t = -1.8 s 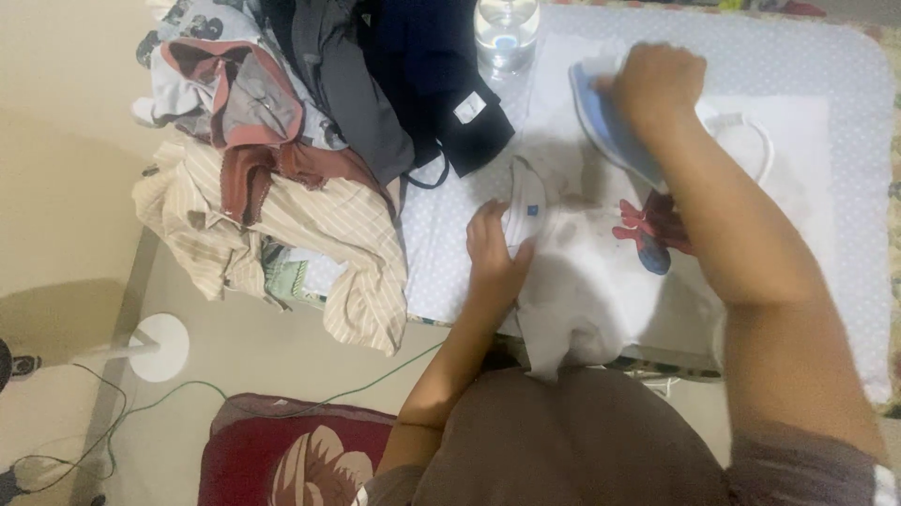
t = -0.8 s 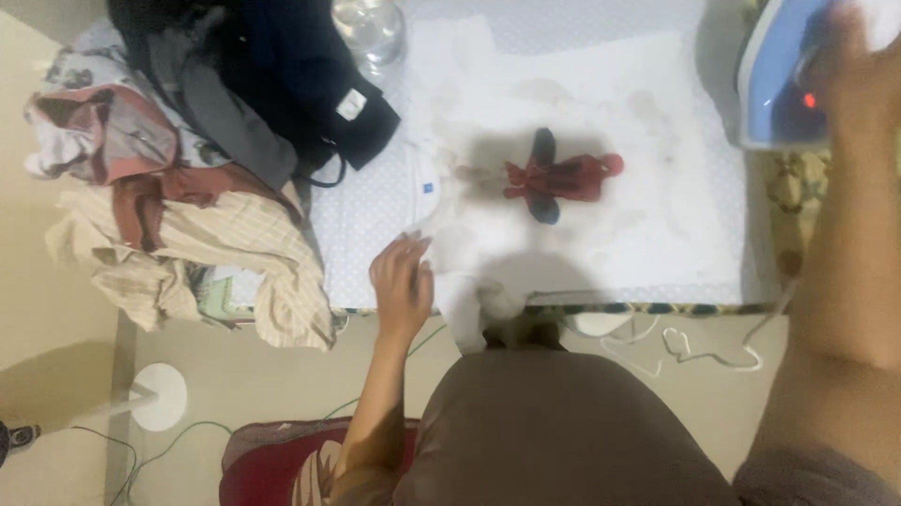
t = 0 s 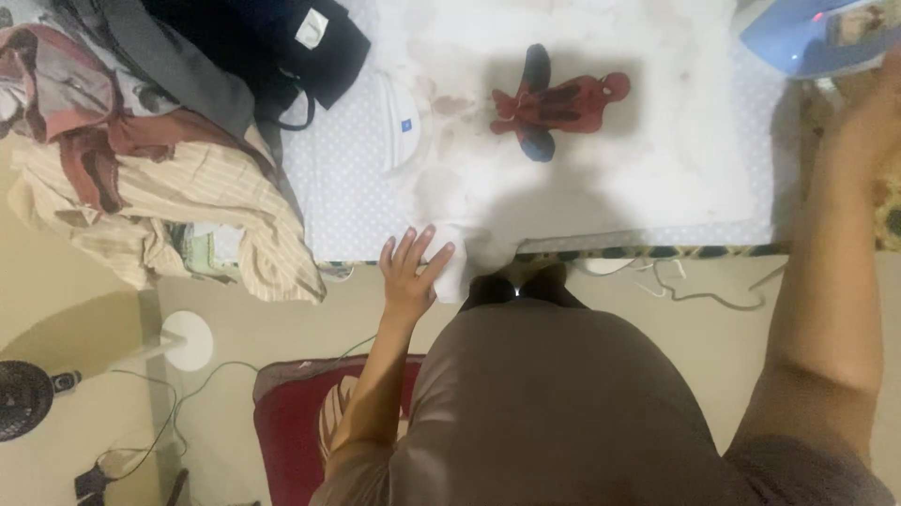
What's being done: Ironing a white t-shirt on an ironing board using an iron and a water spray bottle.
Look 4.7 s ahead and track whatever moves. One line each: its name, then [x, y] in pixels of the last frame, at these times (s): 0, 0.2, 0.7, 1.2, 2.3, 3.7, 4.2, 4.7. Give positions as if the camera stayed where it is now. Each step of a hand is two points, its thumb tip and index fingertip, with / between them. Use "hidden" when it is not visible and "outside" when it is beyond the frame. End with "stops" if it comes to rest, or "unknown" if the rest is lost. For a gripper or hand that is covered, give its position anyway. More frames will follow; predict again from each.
white Spider-Man t-shirt: [556, 112] [556, 112] [573, 131] [567, 155] [575, 137] [576, 138] [587, 154] [580, 159]
left hand: [423, 261]/[449, 244] [428, 260]/[451, 253] [429, 266]/[431, 258] [385, 175]/[376, 151] [413, 227]/[396, 240] [478, 212]/[447, 164] [504, 232]/[500, 184] [402, 185]/[442, 173]
right hand: [894, 61]/[884, 53] [811, 190]/[813, 189] [761, 229]/[790, 218] [816, 194]/[806, 173] [743, 224]/[749, 236] [649, 161]/[709, 113] [503, 142]/[508, 107] [502, 177]/[498, 176]

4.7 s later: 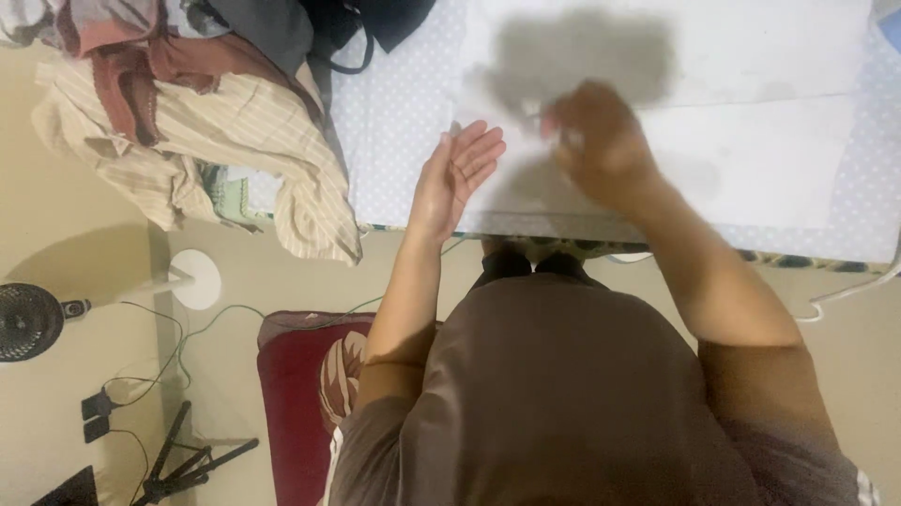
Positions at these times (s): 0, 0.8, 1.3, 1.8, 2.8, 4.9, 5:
blue and white iron: [894, 25] [894, 25] [894, 25] [894, 25] [894, 25] hidden [696, 78]
white Spider-Man t-shirt: [655, 119] [639, 107] [640, 93] [640, 93] [644, 139] [625, 158] [625, 158]
left hand: [443, 131]/[485, 123] [489, 120]/[488, 88] [508, 128]/[513, 90] [512, 44]/outside [471, 162]/[458, 143] [473, 157]/[458, 161] [472, 157]/[457, 166]
right hand: [558, 132]/[554, 131] [798, 123]/[797, 93] [746, 131]/[771, 84] [755, 50]/[773, 7] [786, 191]/[775, 178] unknown

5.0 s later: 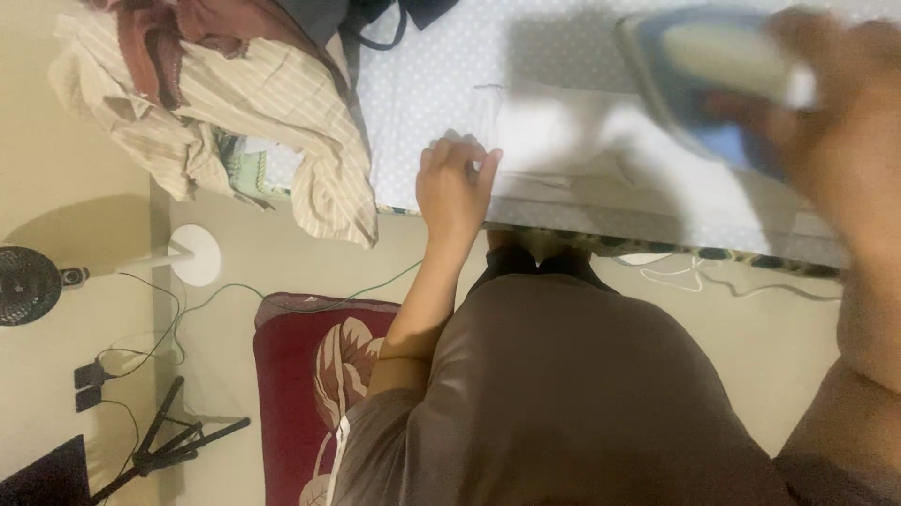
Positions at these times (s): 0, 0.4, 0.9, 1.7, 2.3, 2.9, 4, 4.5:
blue and white iron: [732, 87] [647, 134] [617, 135] [587, 146] [611, 149] [595, 115] [834, 173] [898, 183]
left hand: [495, 153]/[479, 161] [493, 164]/[483, 173] [469, 172]/[463, 174] [397, 172]/[407, 173] [390, 166]/[400, 167] [398, 155]/[401, 148] [544, 136]/[517, 74] [542, 134]/[518, 73]
right hand: [757, 103]/[795, 43] [582, 150]/[603, 115] [573, 167]/[584, 125] [572, 181]/[548, 152] [569, 202]/[571, 162] [541, 137]/[568, 99] [768, 172]/[840, 142] [814, 202]/[873, 161]

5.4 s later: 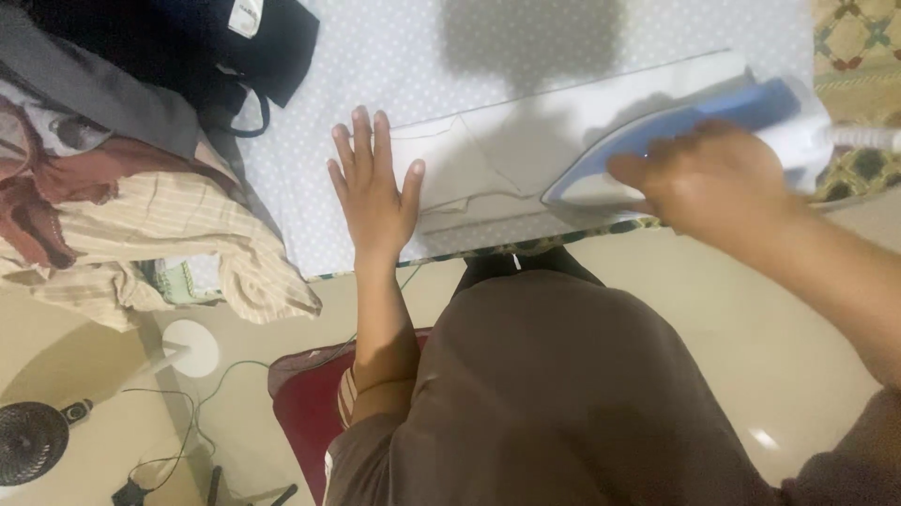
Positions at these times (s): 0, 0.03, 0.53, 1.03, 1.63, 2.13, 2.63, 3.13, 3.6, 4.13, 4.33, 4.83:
blue and white iron: [690, 152] [690, 154] [753, 45] outside outside stops
clear water spray bottle: hidden hidden hidden hidden hidden hidden [390, 11] [610, 252] [682, 267] [724, 267] [700, 269] [536, 125]
left hand: [420, 164]/[378, 118] [420, 164]/[378, 117] [403, 154]/[356, 113] [384, 174]/[352, 168] [364, 176]/[328, 140] [384, 197]/[349, 153] [385, 201]/[352, 154] [377, 204]/[349, 154] [372, 202]/[348, 155] [371, 200]/[346, 154] [372, 199]/[346, 154] [366, 196]/[339, 150]

